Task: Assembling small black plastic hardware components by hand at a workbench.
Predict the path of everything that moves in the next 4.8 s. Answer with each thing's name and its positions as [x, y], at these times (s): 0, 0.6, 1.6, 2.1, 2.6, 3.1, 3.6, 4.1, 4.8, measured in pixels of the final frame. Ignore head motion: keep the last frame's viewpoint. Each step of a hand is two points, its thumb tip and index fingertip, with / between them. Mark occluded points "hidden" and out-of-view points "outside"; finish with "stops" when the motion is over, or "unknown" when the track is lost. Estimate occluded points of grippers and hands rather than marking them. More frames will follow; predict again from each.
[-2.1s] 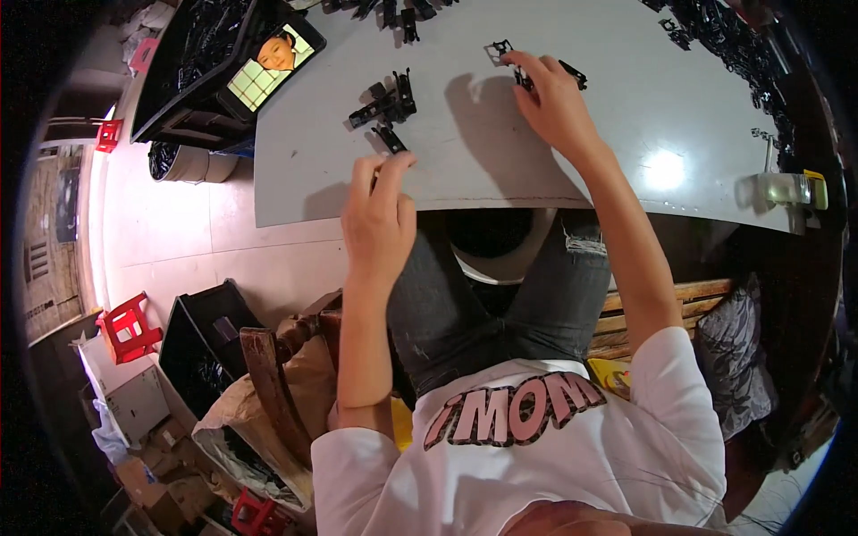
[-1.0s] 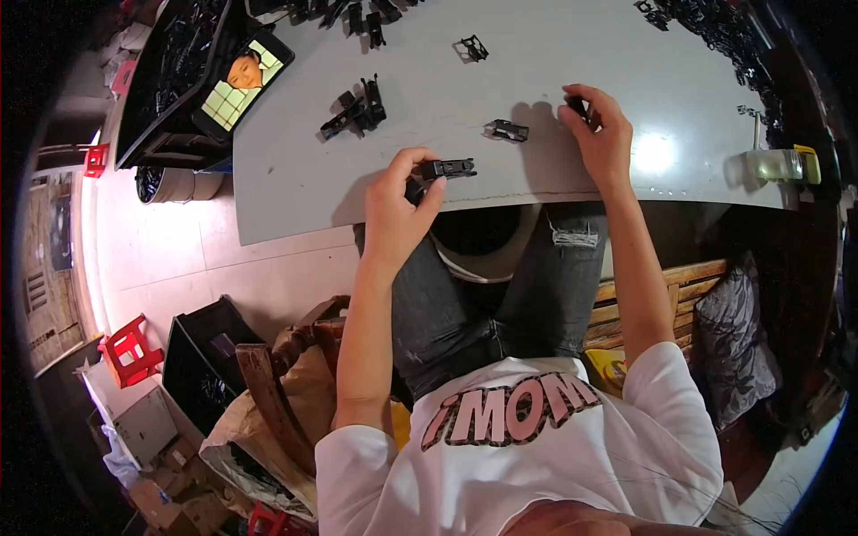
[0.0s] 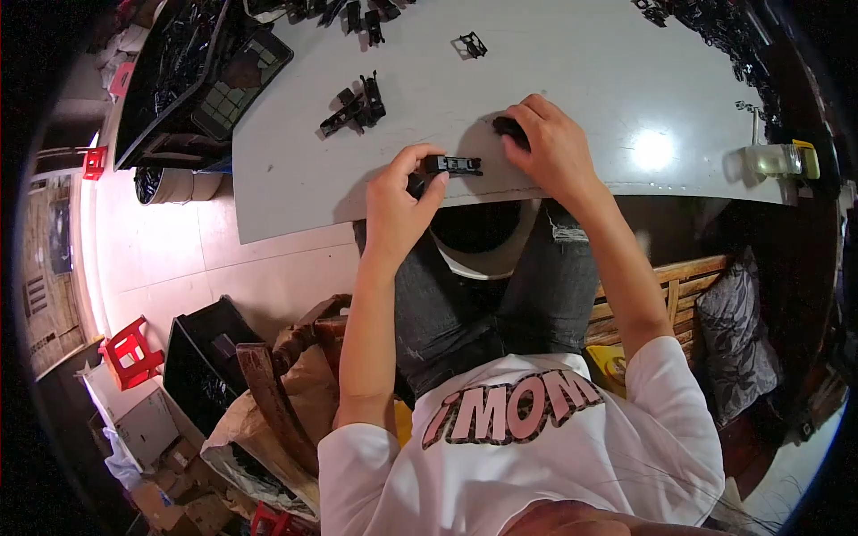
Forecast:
black forked latch body: [342, 118] [342, 118] [342, 118] [339, 132] [426, 156] [423, 158] [426, 153] stops
small black open frame: [471, 44] [471, 44] [493, 72] [494, 88] [507, 97] stops
handful of black plastic parts: hidden hidden hidden hidden hidden outside [476, 21] stops
left hand: [441, 176]/[435, 154] [451, 167]/[442, 143] [340, 146]/[331, 124] [351, 138]/[343, 118] [415, 158]/[422, 156] [424, 166]/[422, 155] [425, 153]/[424, 148] [423, 148]/[425, 142] [424, 147]/[432, 140]
right hand: [512, 133]/[513, 113] [465, 181]/[462, 156] [507, 85]/[486, 59] [510, 100]/[499, 77] [510, 26]/[507, 5] outside [456, 26]/outside [491, 46]/[479, 38] [558, 80]/[552, 61]

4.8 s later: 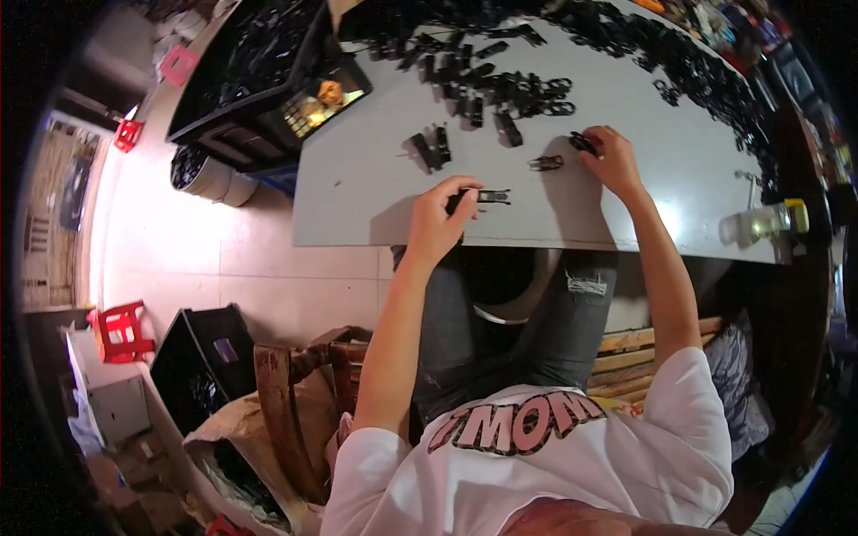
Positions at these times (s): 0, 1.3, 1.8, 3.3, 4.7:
black forked latch body: [479, 197] [479, 207] [509, 260] hidden hidden
small black open frame: [547, 162] [504, 209] hidden hidden hidden
black latch lever: [585, 143] [504, 209] [532, 258] hidden hidden
heap of black open frames: hidden hidden hidden [708, 103] [591, 119]
left hand: [475, 194]/[481, 190] [494, 206]/[492, 185] [515, 260]/[517, 242] [489, 237]/[498, 229] [570, 233]/[586, 202]
right hand: [585, 152]/[582, 135] [507, 220]/[505, 197] [538, 258]/[537, 249] [712, 87]/[726, 86] [560, 113]/[571, 95]

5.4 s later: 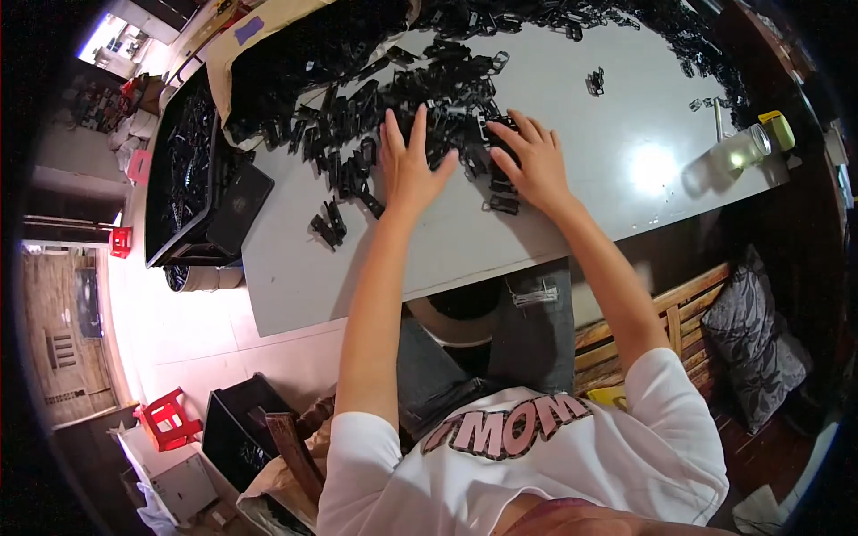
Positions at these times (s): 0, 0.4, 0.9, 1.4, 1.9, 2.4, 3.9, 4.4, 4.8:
heap of black open frames: [456, 127] [449, 139] [443, 120] [461, 127] [508, 124] stops
black forked latch body: hidden hidden hidden hidden hidden hidden [338, 250] [441, 272] [442, 270]
black latch lever: hidden hidden hidden hidden hidden hidden hidden [516, 215] [497, 231]
left hand: [457, 156]/[425, 106] [464, 180]/[443, 131] [466, 205]/[464, 169] [474, 188]/[469, 153] [382, 187]/[352, 143] [375, 149]/[363, 130] [346, 264]/[334, 246] [423, 270]/[429, 264] [438, 278]/[436, 261]
right hand: [493, 152]/[491, 125] [553, 97]/[557, 74] [488, 131]/[479, 111] [435, 101]/[437, 82] [531, 109]/[525, 95] [556, 230]/[548, 218] [513, 114]/[493, 103] [520, 200]/[526, 195] [486, 232]/[504, 220]

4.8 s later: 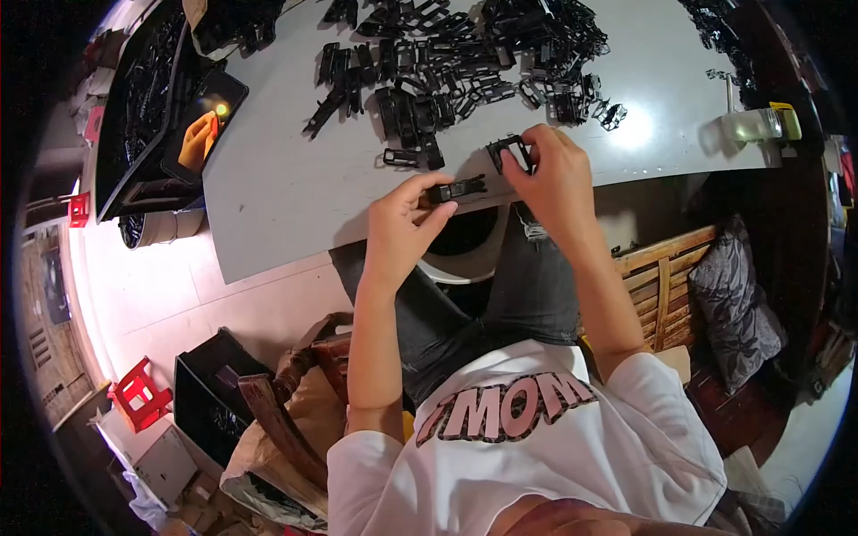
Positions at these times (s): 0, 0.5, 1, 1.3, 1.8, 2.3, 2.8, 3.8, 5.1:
black forked latch body: [456, 190] [452, 190] [443, 193] [445, 217] [392, 238] hidden hidden hidden hidden
small black open frame: [499, 155] [484, 179] hidden hidden hidden hidden hidden hidden hidden
black latch lever: [520, 151] [491, 176] [478, 199] [470, 213] [423, 233] hidden hidden hidden hidden
black forked latch body: [323, 114] [323, 114] [323, 114] [323, 114] [323, 114] [327, 107] [317, 148] [501, 186] [457, 185]
small black open frame: hidden hidden hidden hidden hidden hidden [509, 130] [509, 130] [483, 189]
black latch lever: hidden hidden hidden hidden hidden hidden hidden [542, 133] [485, 187]
left hand: [450, 200]/[448, 179] [451, 202]/[449, 176] [450, 196]/[450, 171] [438, 223]/[436, 195] [369, 237]/[375, 221] [322, 114]/[316, 99] [326, 123]/[330, 125] [524, 190]/[510, 168] [462, 185]/[460, 159]
right hand: [508, 151]/[529, 140] [486, 182]/[490, 160] [473, 205]/[460, 179] [458, 225]/[466, 207] [406, 250]/[426, 235] [453, 205]/[440, 193] [501, 56]/[509, 42] [567, 123]/[571, 117] [488, 200]/[483, 175]

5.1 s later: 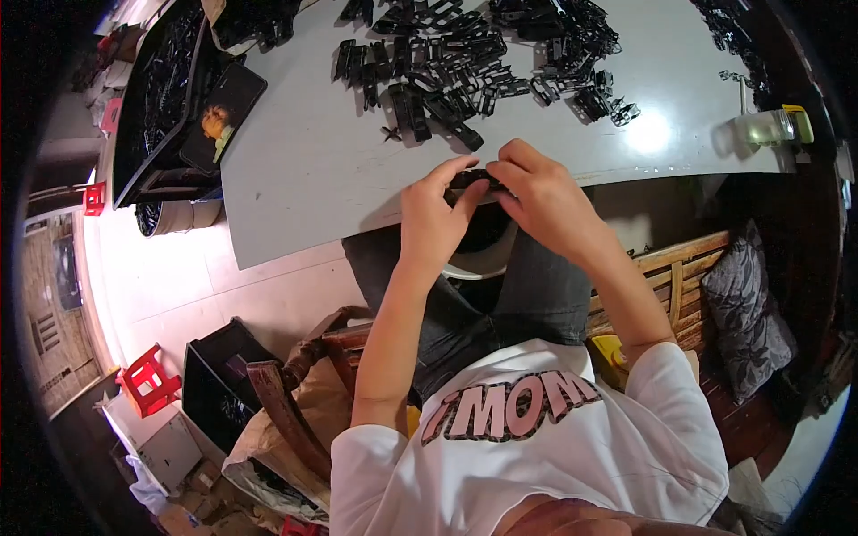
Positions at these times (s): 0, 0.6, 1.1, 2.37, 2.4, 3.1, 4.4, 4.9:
black forked latch body: [471, 180] [457, 168] hidden hidden hidden hidden hidden hidden
black forked latch body: hidden hidden [442, 130] [406, 172] [406, 169] [461, 168] [479, 226] hidden
small black open frame: hidden [546, 87] [530, 126] [525, 131] [525, 131] [529, 135] hidden hidden
black latch lever: hidden hidden hidden [568, 136] [565, 143] [536, 132] [509, 218] hidden
left hand: [476, 179]/[475, 153] [473, 150]/[464, 141] [459, 170]/[451, 145] [417, 175]/[404, 163] [407, 174]/[396, 166] [450, 178]/[448, 157] [492, 228]/[487, 202] [427, 164]/[426, 150]
right hand: [501, 195]/[496, 169] [546, 117]/[537, 100] [545, 133]/[532, 116] [581, 133]/[576, 107] [577, 147]/[572, 119] [550, 139]/[535, 116] [518, 220]/[519, 201] [518, 116]/[504, 101]

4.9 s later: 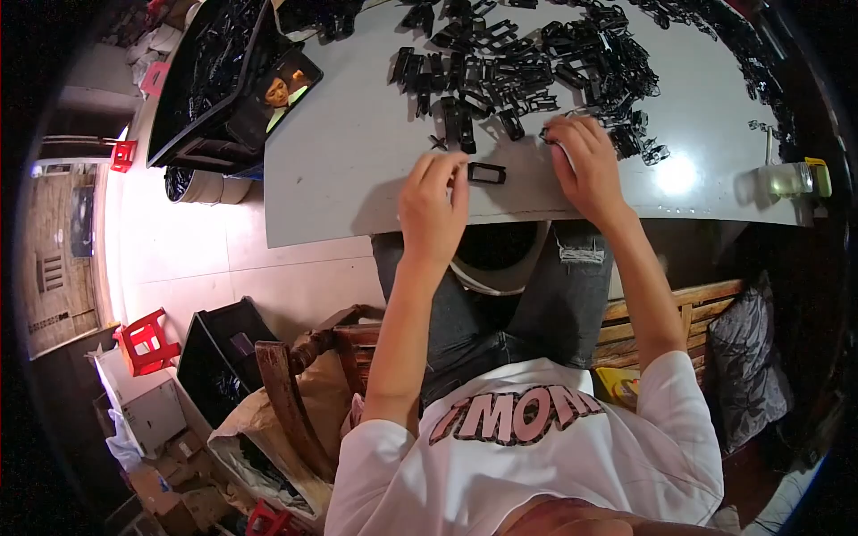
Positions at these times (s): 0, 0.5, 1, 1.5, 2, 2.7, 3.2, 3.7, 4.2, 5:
black slotted latch lever: [487, 173] [505, 178] [618, 183] [570, 182] [528, 185] [538, 209] hidden hidden hidden hidden
small black open frame: [551, 134] [552, 181] [559, 177] [556, 183] hidden hidden hidden hidden hidden hidden
black forked latch body: [465, 131] [465, 131] [458, 122] [476, 175] [499, 183] [514, 198] [461, 161] hidden hidden hidden
black forked latch body: hidden hidden hidden [448, 114] [448, 114] [448, 114] [448, 114] [438, 120] [434, 138] [488, 194]
small black open frame: hidden [566, 125] [566, 125] [566, 125] [566, 125] [566, 125] [566, 125] [543, 145] [517, 168] [549, 150]
left hand: [467, 176]/[468, 163] [500, 186]/[504, 167] [486, 154]/[478, 130] [463, 162]/[459, 154] [504, 170]/[499, 168] [515, 192]/[512, 173] [458, 145]/[459, 135] [422, 140]/[443, 117] [430, 155]/[437, 131] [488, 205]/[486, 183]
right hand: [557, 144]/[546, 128] [547, 177]/[550, 151] [612, 192]/[619, 172] [571, 192]/[566, 167] [534, 200]/[529, 173] [529, 221]/[536, 206] [555, 140]/[573, 139] [530, 134]/[530, 110] [521, 177]/[521, 153] [545, 154]/[571, 160]

